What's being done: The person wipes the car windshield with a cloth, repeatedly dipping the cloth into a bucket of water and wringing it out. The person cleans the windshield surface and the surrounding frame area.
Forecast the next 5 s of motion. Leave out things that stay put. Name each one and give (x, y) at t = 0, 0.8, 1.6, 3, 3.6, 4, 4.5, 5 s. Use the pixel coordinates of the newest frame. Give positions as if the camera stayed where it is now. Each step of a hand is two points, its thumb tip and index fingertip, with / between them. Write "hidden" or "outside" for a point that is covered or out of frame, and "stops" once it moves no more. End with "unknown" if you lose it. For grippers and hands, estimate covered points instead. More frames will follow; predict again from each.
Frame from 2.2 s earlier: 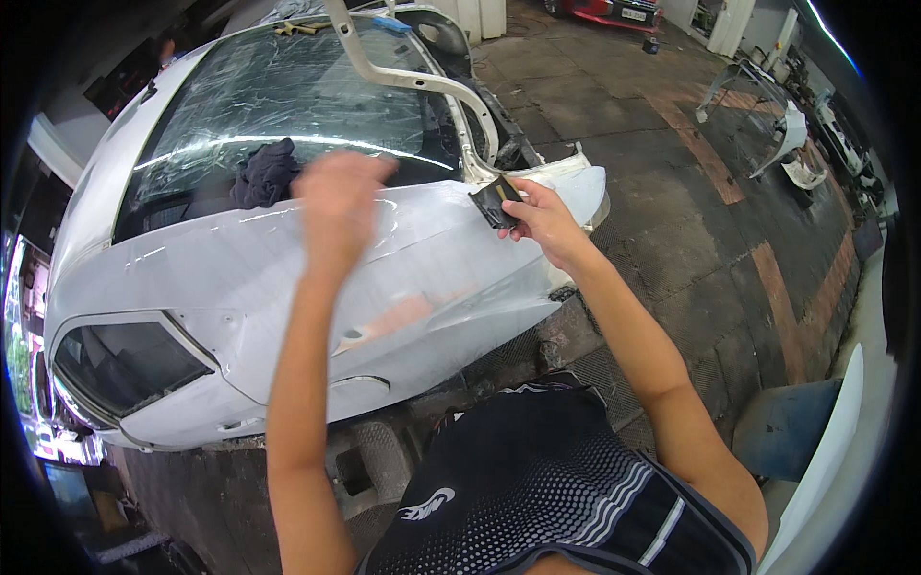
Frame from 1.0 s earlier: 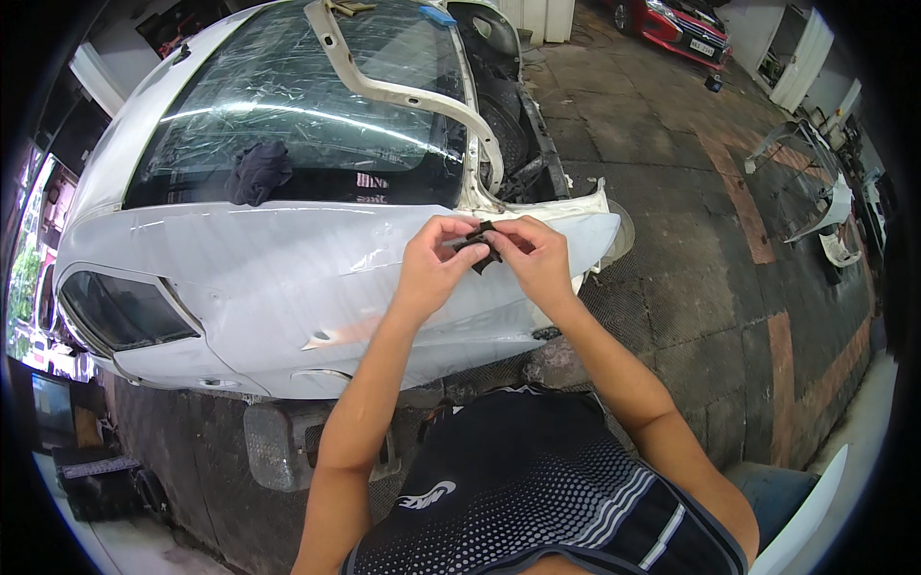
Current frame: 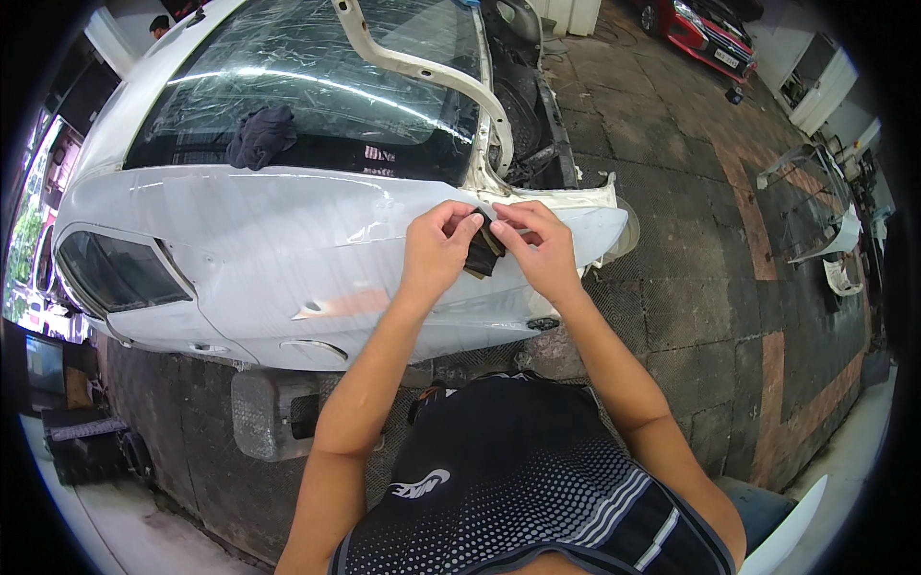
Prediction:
sanding block with black sandpaper: (482, 246) (487, 200) hidden hidden hidden hidden hidden (509, 153)
left hand: (478, 214)/(476, 216) (496, 188)/(482, 185) (457, 171)/(441, 167) (464, 176)/(454, 173) (475, 187)/(459, 186) (461, 173)/(451, 167) (459, 169)/(445, 164) (502, 162)/(507, 169)
right hand: (495, 227)/(494, 214) (509, 180)/(507, 176) (542, 162)/(534, 157) (456, 78)/(444, 123) (420, 68)/(411, 107) (410, 69)/(401, 105) (424, 66)/(423, 94) (505, 162)/(503, 155)

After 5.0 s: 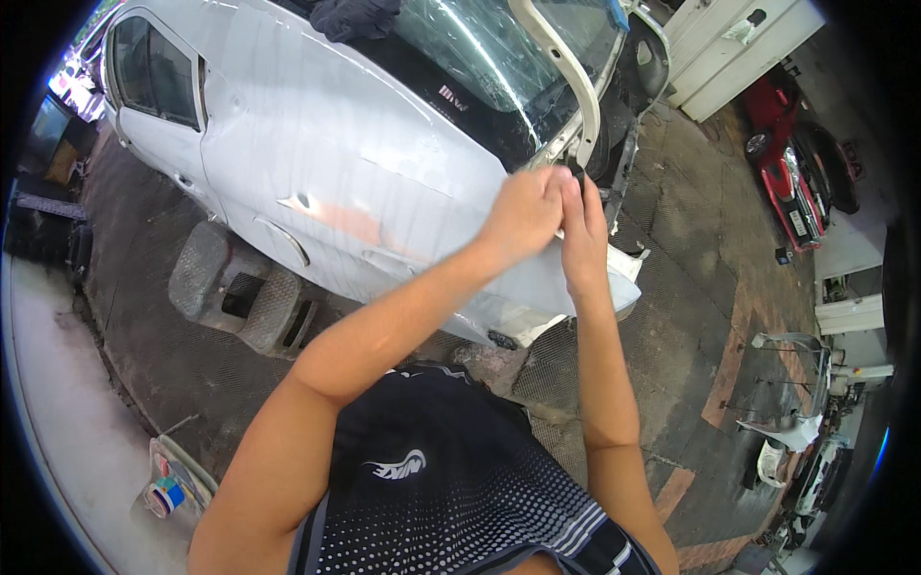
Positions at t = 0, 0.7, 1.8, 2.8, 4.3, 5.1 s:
dark navy cloth: (353, 16) hidden hidden (375, 14) (377, 19) (328, 7)
sanding block with black sandpaper: (573, 172) (574, 130) (565, 146) hidden (605, 142) (573, 223)
left hand: (562, 176)/(561, 185) (391, 7)/outside (378, 13)/outside (375, 14)/outside (381, 15)/outside (403, 22)/outside
right hand: (566, 179)/(565, 170) (570, 141)/(559, 131) (579, 149)/(556, 143) (610, 119)/(588, 107) (594, 145)/(580, 126) (565, 220)/(561, 207)

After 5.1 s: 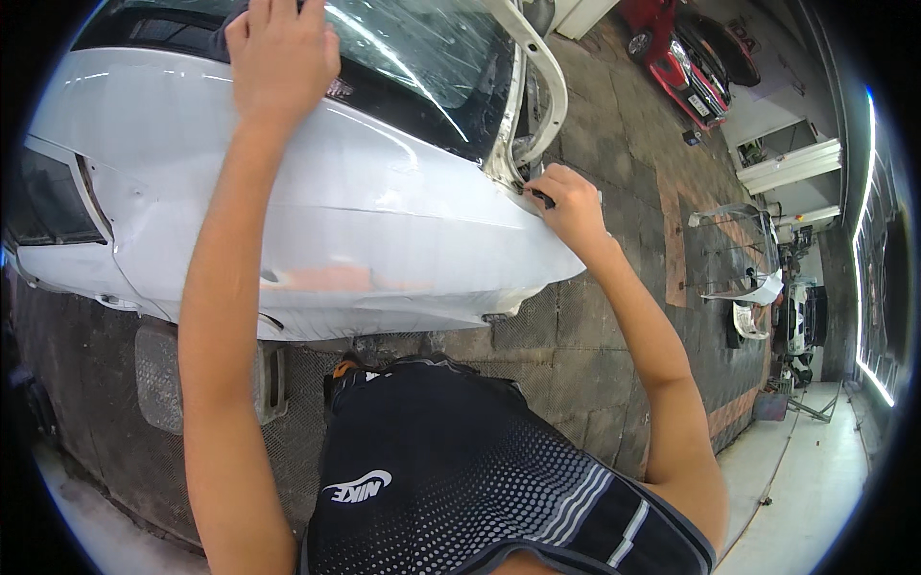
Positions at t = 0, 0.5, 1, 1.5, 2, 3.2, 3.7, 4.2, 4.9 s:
dark navy cloth: (230, 32) (272, 5) outside (276, 16) (246, 31) (289, 352) (375, 518) (347, 515) (210, 62)
sanding block with black sandpaper: (541, 196) (545, 205) (520, 196) (569, 206) (607, 218) (595, 307) (514, 161) (473, 119) (499, 133)
left hand: (326, 30)/outside (320, 26)/outside (318, 16)/outside (298, 19)/outside (276, 26)/(258, 13) (300, 323)/(287, 330) (379, 508)/(373, 514) (345, 509)/(340, 514) (238, 35)/(216, 21)
right hand: (532, 194)/(526, 184) (547, 207)/(537, 195) (526, 200)/(515, 188) (569, 214)/(561, 202) (595, 217)/(600, 210) (590, 298)/(588, 296) (510, 164)/(517, 146) (476, 132)/(492, 109) (500, 141)/(515, 135)

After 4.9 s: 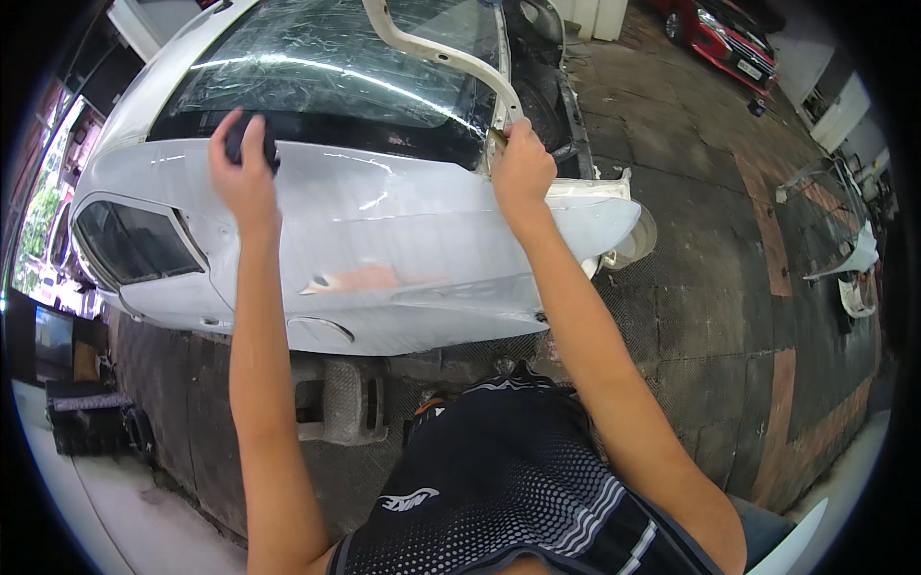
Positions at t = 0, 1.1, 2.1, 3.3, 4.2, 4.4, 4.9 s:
dark navy cloth: (247, 141) (311, 90) (289, 97) (313, 95) (325, 94) (318, 95) (314, 95)
sanding block with black sandpaper: (499, 138) (502, 109) (480, 146) (537, 153) (506, 132) (501, 146) (512, 156)
left hand: (257, 122)/(244, 116) (326, 85)/(313, 64) (304, 93)/(293, 74) (325, 91)/(315, 70) stops
right hand: (503, 145)/(514, 136) (486, 139)/(503, 130) (444, 144)/(462, 138) (511, 154)/(526, 156) (509, 148)/(516, 140) (508, 159)/(515, 151) (502, 169)/(517, 161)

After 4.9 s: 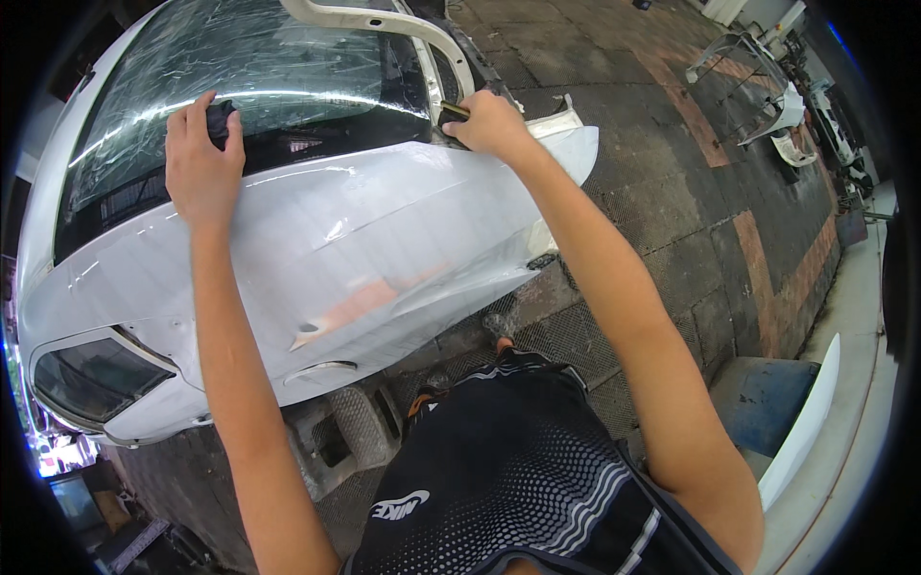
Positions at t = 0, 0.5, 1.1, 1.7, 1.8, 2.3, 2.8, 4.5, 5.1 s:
dark navy cloth: (219, 122) (217, 124) (214, 125) (210, 127) (206, 131) (201, 137) (206, 132) (198, 144) (196, 143)
sanding block with black sandpaper: (453, 115) (446, 115) (451, 111) (429, 133) (424, 142) (445, 154) (458, 152) (432, 168) (422, 154)
left hand: (230, 113)/(213, 92) (230, 112)/(210, 91) (229, 113)/(209, 92) (227, 114)/(207, 96) (224, 118)/(204, 100) (219, 122)/(200, 105) (222, 117)/(204, 99) (212, 128)/(194, 113) (212, 126)/(193, 112)
right hand: (449, 132)/(459, 119) (438, 135)/(448, 119) (444, 133)/(454, 120) (438, 150)/(426, 135) (443, 144)/(430, 133) (464, 146)/(444, 138) (469, 151)/(448, 143) (440, 160)/(427, 155) (431, 158)/(420, 152)

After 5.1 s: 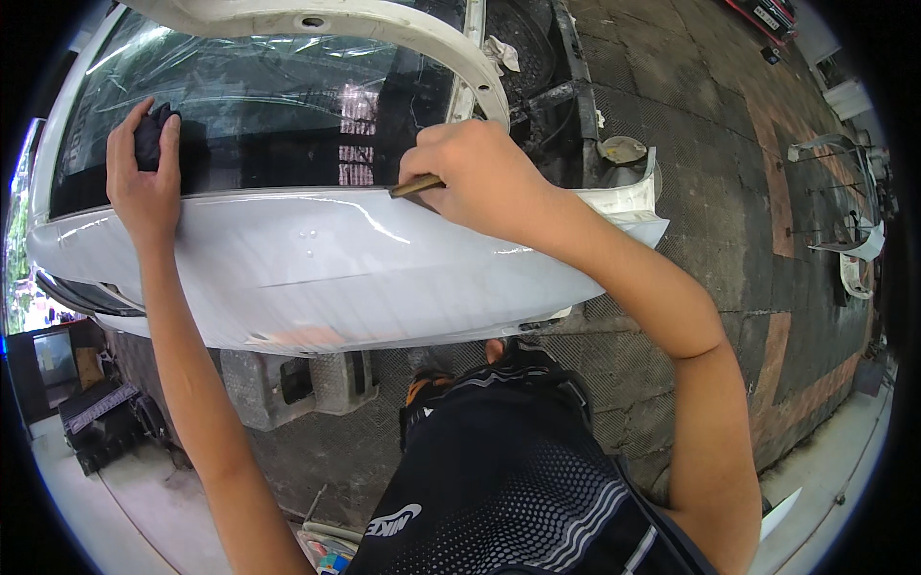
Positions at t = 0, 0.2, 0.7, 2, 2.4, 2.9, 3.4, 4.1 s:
dark navy cloth: (153, 137) (150, 135) (152, 134) (133, 224) (385, 454) (466, 544) (467, 535) (381, 549)
sanding block with black sandpaper: (416, 187) (416, 191) (445, 204) (667, 287) (604, 377) (488, 345) (372, 403) (539, 464)
left hand: (171, 115)/(153, 98) (168, 116)/(150, 99) (169, 115)/(153, 99) (135, 211)/(123, 198) (378, 439)/(371, 438) (450, 548)/(457, 552) (465, 544)/(471, 544) (377, 555)/(379, 550)
right hand: (427, 194)/(413, 184) (436, 193)/(422, 180) (465, 202)/(455, 195) (655, 277)/(664, 275) (602, 377)/(616, 367) (478, 354)/(473, 337) (371, 410)/(368, 396) (523, 467)/(534, 449)

